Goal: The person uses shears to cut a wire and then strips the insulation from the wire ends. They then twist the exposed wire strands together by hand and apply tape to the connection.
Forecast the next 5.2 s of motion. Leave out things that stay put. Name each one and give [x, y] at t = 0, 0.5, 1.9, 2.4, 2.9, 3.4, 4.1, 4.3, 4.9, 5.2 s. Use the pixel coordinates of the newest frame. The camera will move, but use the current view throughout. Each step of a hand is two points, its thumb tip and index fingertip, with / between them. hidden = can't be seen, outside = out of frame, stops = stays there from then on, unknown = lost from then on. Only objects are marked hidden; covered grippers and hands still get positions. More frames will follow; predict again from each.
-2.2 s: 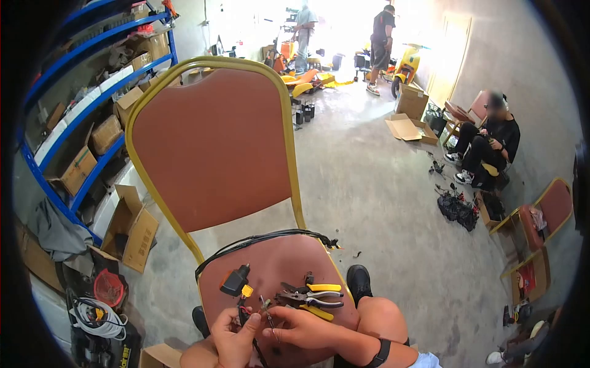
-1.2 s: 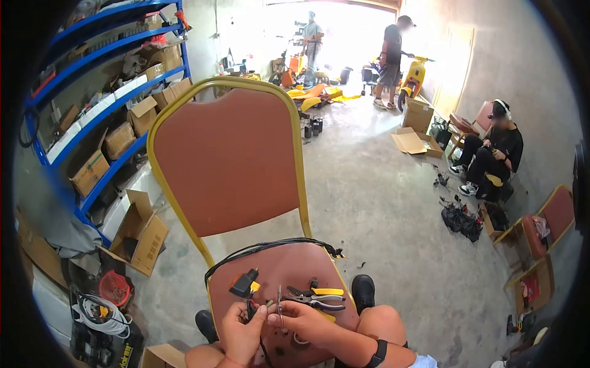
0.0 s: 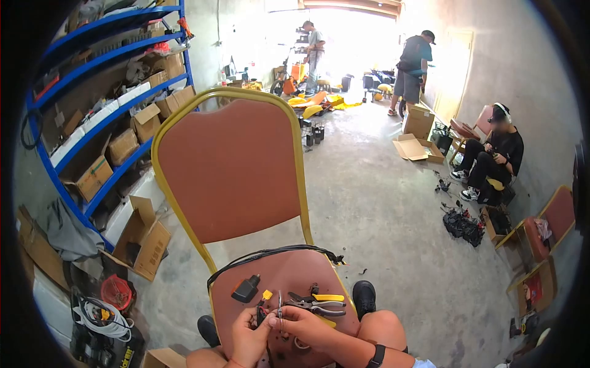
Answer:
black cable with yellow connector: [261, 316] [263, 316] [250, 310] [258, 314] [253, 312] [258, 311] [262, 313] stops
left hand: [272, 316]/[267, 314] [275, 316]/[271, 312] [259, 311]/[258, 306] [270, 316]/[265, 307] [264, 314]/[263, 307] [254, 309]/[266, 308] [254, 309]/[271, 314] [256, 310]/[272, 316] [266, 315]/[270, 311] [267, 315]/[268, 307]
right hand: [271, 318]/[269, 319] [274, 320]/[271, 319] [277, 323]/[282, 306] [282, 326]/[282, 306] [283, 329]/[280, 308] [285, 328]/[281, 307] [282, 328]/[281, 310] [283, 328]/[281, 310] [279, 329]/[278, 310] [277, 328]/[276, 321]

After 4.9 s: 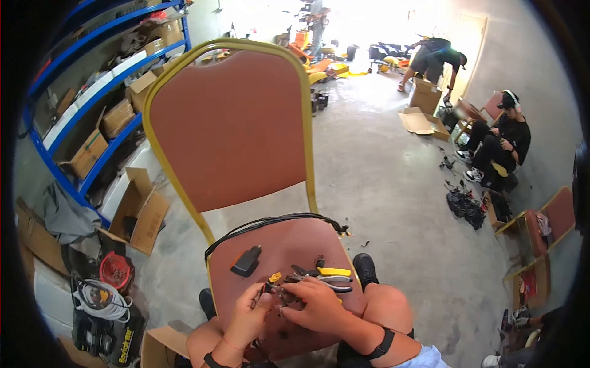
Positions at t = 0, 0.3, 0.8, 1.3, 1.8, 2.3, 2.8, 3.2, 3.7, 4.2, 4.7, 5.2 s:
small metal scissors: [281, 293] [282, 295] [287, 290] [289, 291] [290, 293] [296, 296] [297, 295] [300, 297] [306, 295] [300, 301] [310, 279] [310, 275]
black cable with yellow connector: [265, 291] [263, 293] [265, 293] [268, 294] [269, 293] [276, 291] [277, 293] [278, 297] [279, 298] [268, 293] [286, 303] [289, 303]
left hand: [269, 293]/[273, 288] [271, 293]/[271, 283] [273, 294]/[272, 281] [277, 296]/[274, 283] [275, 296]/[274, 282] [278, 298]/[276, 282] [282, 299]/[280, 286] [277, 305]/[276, 294] [279, 312]/[283, 301] [275, 302]/[273, 289] [292, 315]/[290, 299] [291, 316]/[290, 298]
right hand: [284, 309]/[283, 287] [282, 309]/[280, 300] [290, 304]/[290, 281] [290, 304]/[285, 284] [288, 302]/[277, 292] [298, 303]/[283, 303] [294, 303]/[285, 290] [298, 304]/[291, 294] [311, 296]/[295, 298] [291, 308]/[287, 282] [299, 292]/[295, 277] [301, 284]/[296, 278]

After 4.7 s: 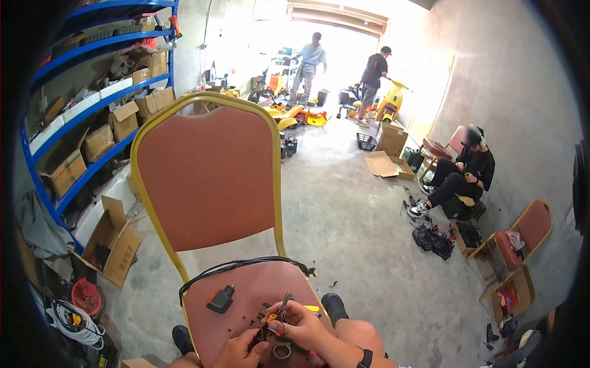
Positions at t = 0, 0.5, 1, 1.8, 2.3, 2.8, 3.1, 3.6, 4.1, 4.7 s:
left hand: [267, 343]/[264, 330] [267, 344]/[265, 329] [271, 348]/[268, 335] [276, 341]/[272, 328] [271, 337]/[263, 325] [271, 341]/[265, 328] [266, 342]/[263, 329] [270, 340]/[265, 326] [274, 333]/[266, 320] [269, 342]/[259, 327]
right hand: [273, 324]/[268, 312] [274, 317]/[269, 313] [276, 319]/[272, 316] [273, 311]/[268, 310] stops

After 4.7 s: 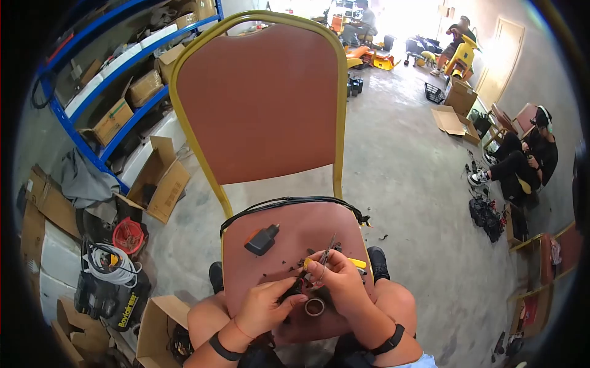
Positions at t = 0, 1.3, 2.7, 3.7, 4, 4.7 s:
small metal scissors: [324, 260] [327, 259] [337, 274] [325, 258] [322, 264] [309, 301]
black cable with yellow connector: [298, 284] [300, 288] [322, 316] [311, 296] [290, 280] [286, 282]
left hand: [303, 299]/[296, 280] [302, 298]/[301, 280] [319, 323]/[336, 306] [315, 303]/[312, 287] [296, 290]/[293, 272] [287, 291]/[293, 271]
right hand: [313, 263]/[311, 258] [316, 270]/[313, 257] [329, 294]/[309, 269] [313, 267]/[312, 262] [313, 277]/[314, 266] [313, 315]/[301, 311]

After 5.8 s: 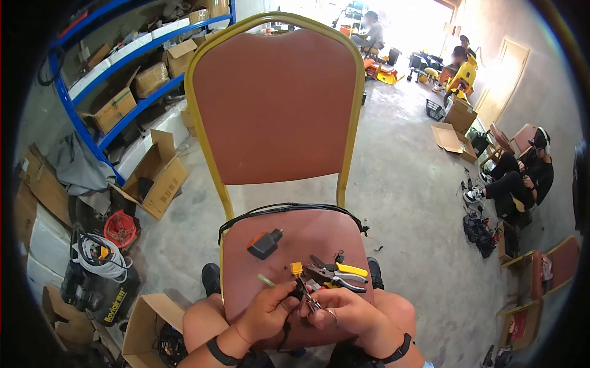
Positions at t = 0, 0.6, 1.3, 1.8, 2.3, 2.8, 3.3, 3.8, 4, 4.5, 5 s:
left hand: [297, 300]/[303, 288] [284, 301]/[299, 288] [284, 294]/[291, 282] [285, 295]/[297, 284] [290, 301]/[295, 286] [286, 299]/[291, 286] [286, 295]/[291, 283] [282, 300]/[290, 288] [282, 302]/[292, 287] [286, 301]/[292, 285] [277, 298]/[287, 285]
right hand: [314, 314]/[301, 311] [314, 307]/[295, 310] [306, 312]/[289, 310] [301, 310]/[289, 307] [295, 315]/[286, 314] [296, 312]/[288, 313] [293, 310]/[286, 310] [297, 313]/[288, 314] [296, 310]/[289, 312] [296, 308]/[290, 313] [298, 315]/[291, 320]

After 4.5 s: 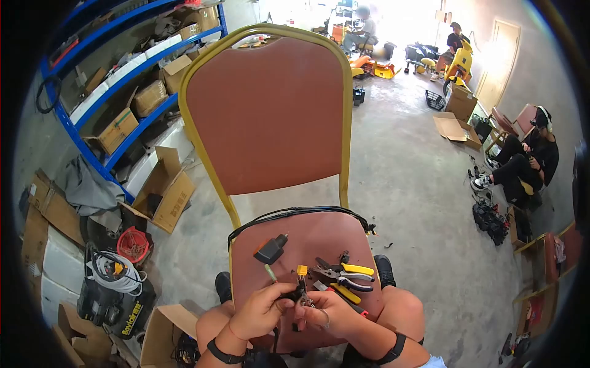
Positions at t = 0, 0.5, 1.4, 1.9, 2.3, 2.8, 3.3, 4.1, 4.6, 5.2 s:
black cable with yellow connector: [298, 292] [291, 295] [292, 288] [281, 278] [290, 284] [291, 286] [289, 284] [293, 286] [299, 289] [298, 292]
left hand: [290, 303]/[295, 288] [281, 300]/[289, 287] [291, 297]/[290, 280] [280, 286]/[276, 274] [288, 291]/[287, 280] [293, 294]/[286, 279] [288, 292]/[287, 281] [294, 294]/[289, 282] [302, 299]/[295, 283] [297, 301]/[294, 284]
right hand: [298, 309]/[293, 314] [300, 316]/[294, 322] [302, 307]/[300, 313] [299, 317]/[307, 312] [300, 317]/[312, 304] [303, 317]/[320, 307] [305, 320]/[317, 308] [308, 318]/[322, 308] [308, 319]/[316, 313] [308, 319]/[317, 310]

